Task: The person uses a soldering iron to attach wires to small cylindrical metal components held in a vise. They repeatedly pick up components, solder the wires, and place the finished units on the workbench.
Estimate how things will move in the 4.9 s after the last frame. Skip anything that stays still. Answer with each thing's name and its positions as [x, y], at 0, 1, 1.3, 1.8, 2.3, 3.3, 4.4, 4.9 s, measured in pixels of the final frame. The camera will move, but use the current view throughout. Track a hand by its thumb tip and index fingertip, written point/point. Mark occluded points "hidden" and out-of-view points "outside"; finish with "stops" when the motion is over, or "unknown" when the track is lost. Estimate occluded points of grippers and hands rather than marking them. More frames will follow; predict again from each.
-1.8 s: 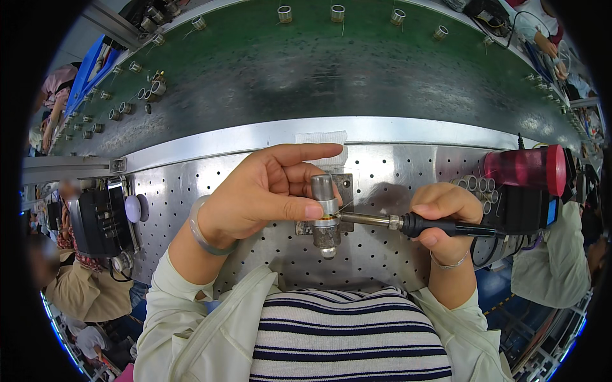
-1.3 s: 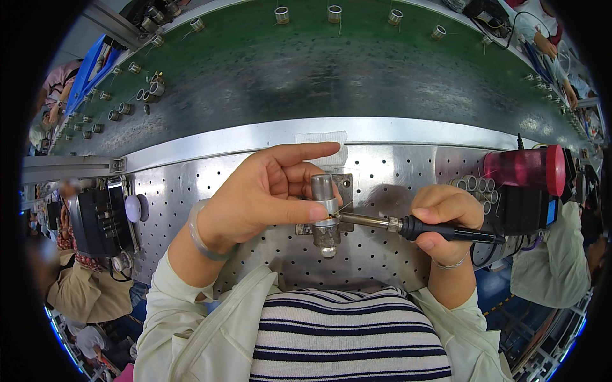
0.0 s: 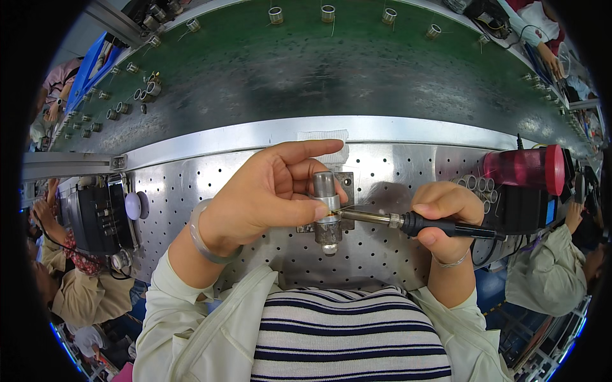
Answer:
black-handled soldering iron: [417, 223] [419, 224] [420, 223] [419, 226] [420, 225] [422, 220] [446, 212] [442, 191]
small metal ring with wire: [329, 204] [330, 204] [332, 203] [332, 202] [334, 202] [335, 201] [340, 195] hidden
left hand: [327, 214]/[340, 149] [322, 215]/[349, 149] [324, 215]/[350, 149] [328, 213]/[349, 148] [331, 212]/[351, 147] [333, 211]/[350, 147] [328, 198]/[362, 143] [177, 81]/[163, 68]
right hand: [412, 235]/[421, 212] [415, 239]/[423, 212] [416, 235]/[423, 211] [412, 244]/[422, 213] [416, 243]/[425, 214] [418, 235]/[426, 208] [462, 220]/[455, 200] [448, 190]/[444, 183]

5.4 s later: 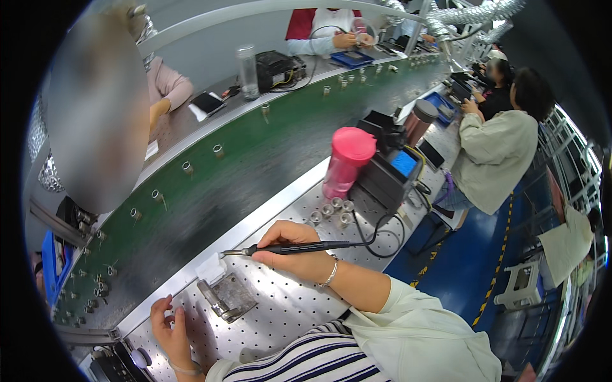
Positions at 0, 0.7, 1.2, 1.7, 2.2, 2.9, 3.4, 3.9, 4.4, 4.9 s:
black-handled soldering iron: [273, 249] [448, 175] [414, 145] [410, 146] [421, 143] [408, 141] hidden hidden hidden hidden
left hand: [178, 311]/[168, 298] [168, 323]/[165, 313] [193, 341]/[190, 333] [204, 348]/[201, 340] [212, 348]/[211, 341] [232, 355]/[230, 349] [246, 363]/[243, 357] [233, 377]/[230, 371] [233, 380]/[229, 374] [239, 381]/[236, 374]
right hand: [259, 253]/[261, 245] [461, 173]/[453, 176] [410, 146]/[414, 139] [421, 161]/[420, 161] [438, 139]/[429, 141] [371, 208]/[378, 192] [314, 216]/[320, 193] [297, 244]/[302, 229] stops

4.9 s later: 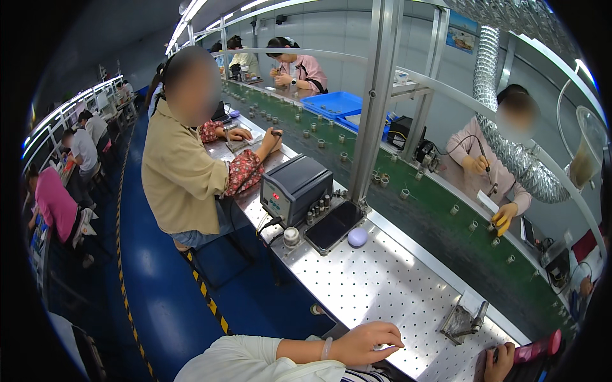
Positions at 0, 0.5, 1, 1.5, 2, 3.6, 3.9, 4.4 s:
bunch of small metal rings: hidden hidden [415, 352] [267, 211] [234, 138] [260, 167] hidden hidden
left hand: [393, 349]/[400, 345] [398, 356]/[404, 354] [392, 311]/[424, 336] [265, 259]/[299, 258] [253, 293]/[275, 292] [244, 299]/[259, 297] [270, 308]/[284, 308] [331, 342]/[341, 344]
right hand: [493, 351]/[500, 347] [531, 344]/[523, 344] [397, 352]/[408, 335] [255, 214]/[266, 206] [223, 143]/[234, 136] [253, 160]/[258, 151] [255, 132]/[261, 118] [246, 338]/[252, 333]

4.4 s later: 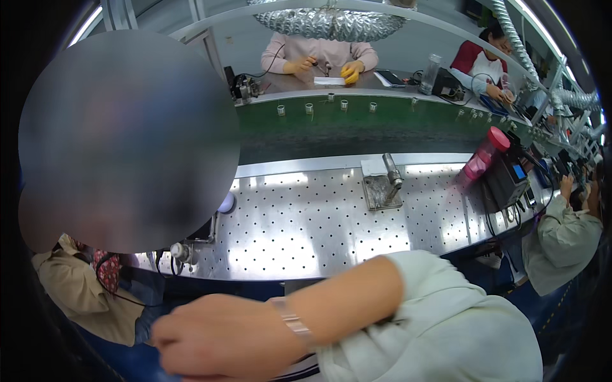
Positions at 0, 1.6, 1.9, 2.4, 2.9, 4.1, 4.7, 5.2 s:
right hand: [192, 370]/[190, 362] [446, 196]/[449, 179] [400, 196]/[399, 171] [394, 260]/[392, 226] [390, 261]/[387, 229] [413, 228]/[408, 209] [419, 236]/[416, 217] [415, 236]/[413, 214]

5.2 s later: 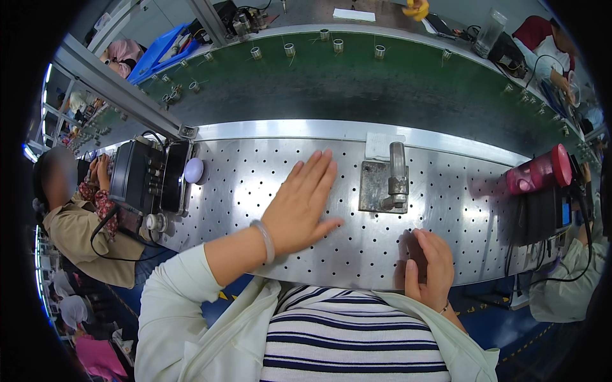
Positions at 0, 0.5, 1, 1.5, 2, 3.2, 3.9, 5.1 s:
metal vise with square base: [383, 188] [383, 188] [383, 188] [383, 188] [383, 188] [379, 237] [365, 234] hidden
cylindrical metal mandrel: [398, 159] [398, 159] [398, 159] [398, 159] [398, 159] hidden [355, 221] hidden
left hand: [341, 225]/[334, 165] [313, 240]/[284, 179] [307, 70]/[310, 47] [293, 133]/[288, 102] [315, 121]/[307, 94] [383, 215]/[370, 212] [365, 231]/[363, 212] [366, 213]/[364, 221]
right hand: [414, 260]/[420, 235] [407, 260]/[414, 237] [410, 260]/[418, 237] [407, 258]/[411, 235] [406, 280]/[400, 262] [382, 234]/[405, 221] [384, 235]/[404, 222] [401, 225]/[402, 227]

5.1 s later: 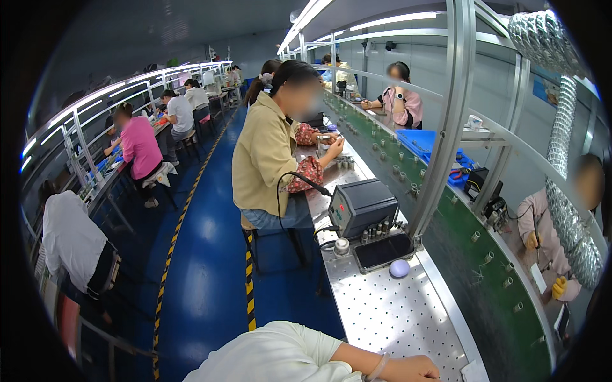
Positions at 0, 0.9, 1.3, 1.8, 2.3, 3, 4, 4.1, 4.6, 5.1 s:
left hand: outside [423, 372]/[425, 372] [428, 359]/[424, 362] [431, 374]/[431, 374] [431, 368]/[434, 370] [431, 373]/[429, 375] [398, 223]/[394, 211] [399, 219]/[397, 209] [392, 224]/[391, 215] [391, 219]/[393, 206]

